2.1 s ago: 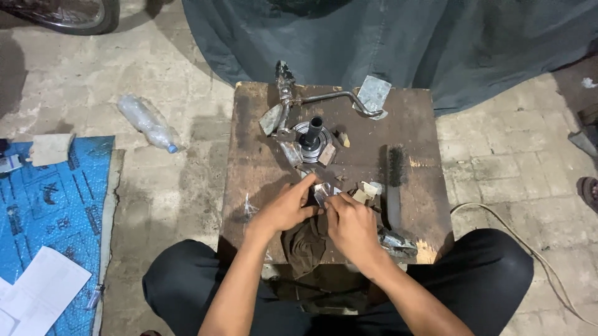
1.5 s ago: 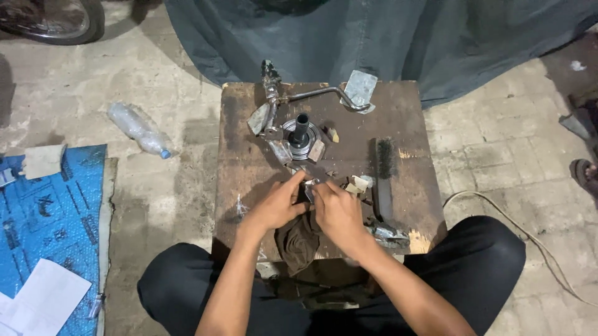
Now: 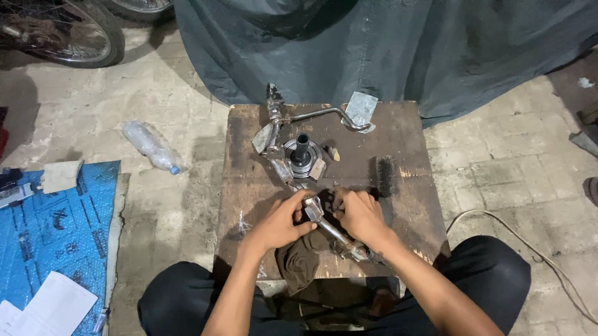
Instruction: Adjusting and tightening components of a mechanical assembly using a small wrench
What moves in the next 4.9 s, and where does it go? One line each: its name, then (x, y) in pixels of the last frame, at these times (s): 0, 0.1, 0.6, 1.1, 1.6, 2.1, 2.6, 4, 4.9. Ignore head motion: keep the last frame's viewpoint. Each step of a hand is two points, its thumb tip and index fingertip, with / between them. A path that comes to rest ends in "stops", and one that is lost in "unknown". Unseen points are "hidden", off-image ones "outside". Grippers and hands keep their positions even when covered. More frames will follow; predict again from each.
small flat metal wrench: hidden hidden hidden hidden (336, 200) (333, 201) (326, 200) (324, 210) (322, 209)
left hand: (309, 227)/(314, 199) (309, 228)/(313, 199) (305, 225)/(311, 199) (303, 214)/(311, 198) (317, 217)/(315, 200) (315, 221)/(311, 201) (316, 222)/(319, 198) (314, 219)/(316, 194) (317, 214)/(319, 198)
right hand: (341, 213)/(342, 209) (338, 213)/(339, 208) (338, 214)/(334, 203) (345, 204)/(340, 200) (329, 204)/(326, 197) (337, 205)/(332, 201) (334, 203)/(325, 203) (327, 216)/(318, 205) (327, 215)/(316, 202)

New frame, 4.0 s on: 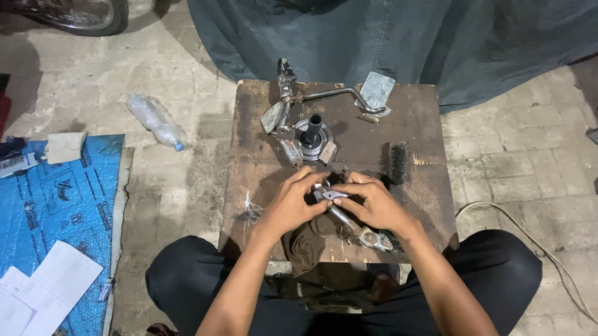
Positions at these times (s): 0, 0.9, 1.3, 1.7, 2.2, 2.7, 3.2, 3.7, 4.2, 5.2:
small flat metal wrench: (335, 195) (333, 193) (334, 195) (334, 196) (334, 195) (334, 191) (334, 192) (334, 191) (333, 192) (330, 183)
left hand: (325, 203)/(329, 178) (328, 198)/(331, 182) (330, 203)/(331, 183) (330, 203)/(331, 181) (328, 200)/(331, 180) (327, 201)/(330, 180) (328, 201)/(330, 180) (330, 201)/(331, 182) (328, 201)/(331, 182) (320, 185)/(330, 181)
right hand: (338, 201)/(329, 190) (338, 199)/(327, 186) (338, 202)/(328, 189) (336, 203)/(327, 189) (338, 202)/(329, 190) (337, 198)/(329, 186) (337, 198)/(329, 187) (336, 196)/(329, 185) (337, 199)/(328, 188) (338, 186)/(334, 188)

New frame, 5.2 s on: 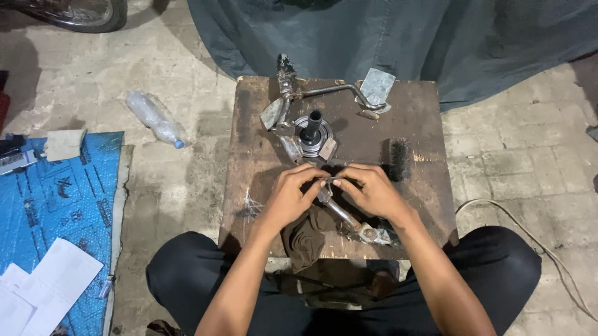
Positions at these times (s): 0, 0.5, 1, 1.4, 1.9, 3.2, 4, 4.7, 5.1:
small flat metal wrench: (331, 179) (334, 180) (333, 181) (332, 177) (335, 180) (332, 180) (332, 177) (336, 192) (333, 192)
left hand: (320, 181)/(330, 177) (320, 182)/(329, 180) (318, 183)/(327, 182) (319, 181)/(328, 176) (320, 184)/(325, 177) (320, 184)/(326, 183) (321, 180)/(326, 180) (321, 190)/(324, 192) (323, 202)/(325, 183)
right hand: (339, 183)/(334, 184) (338, 184)/(338, 189) (337, 184)/(338, 189) (337, 181)/(337, 187) (337, 183)/(336, 187) (339, 182)/(337, 180) (341, 181)/(338, 180) (342, 200)/(338, 194) (343, 203)/(345, 200)

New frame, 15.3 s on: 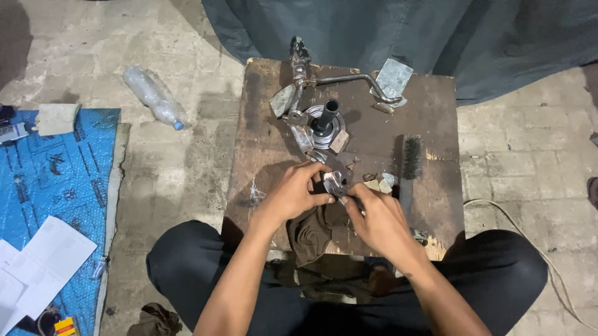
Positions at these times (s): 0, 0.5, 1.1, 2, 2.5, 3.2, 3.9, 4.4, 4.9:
right hand: (351, 204)/(348, 200) (346, 197)/(343, 193) (353, 200)/(350, 196) (350, 198)/(347, 196) (352, 201)/(348, 197) (349, 200)/(347, 195) (343, 196)/(344, 189) stops

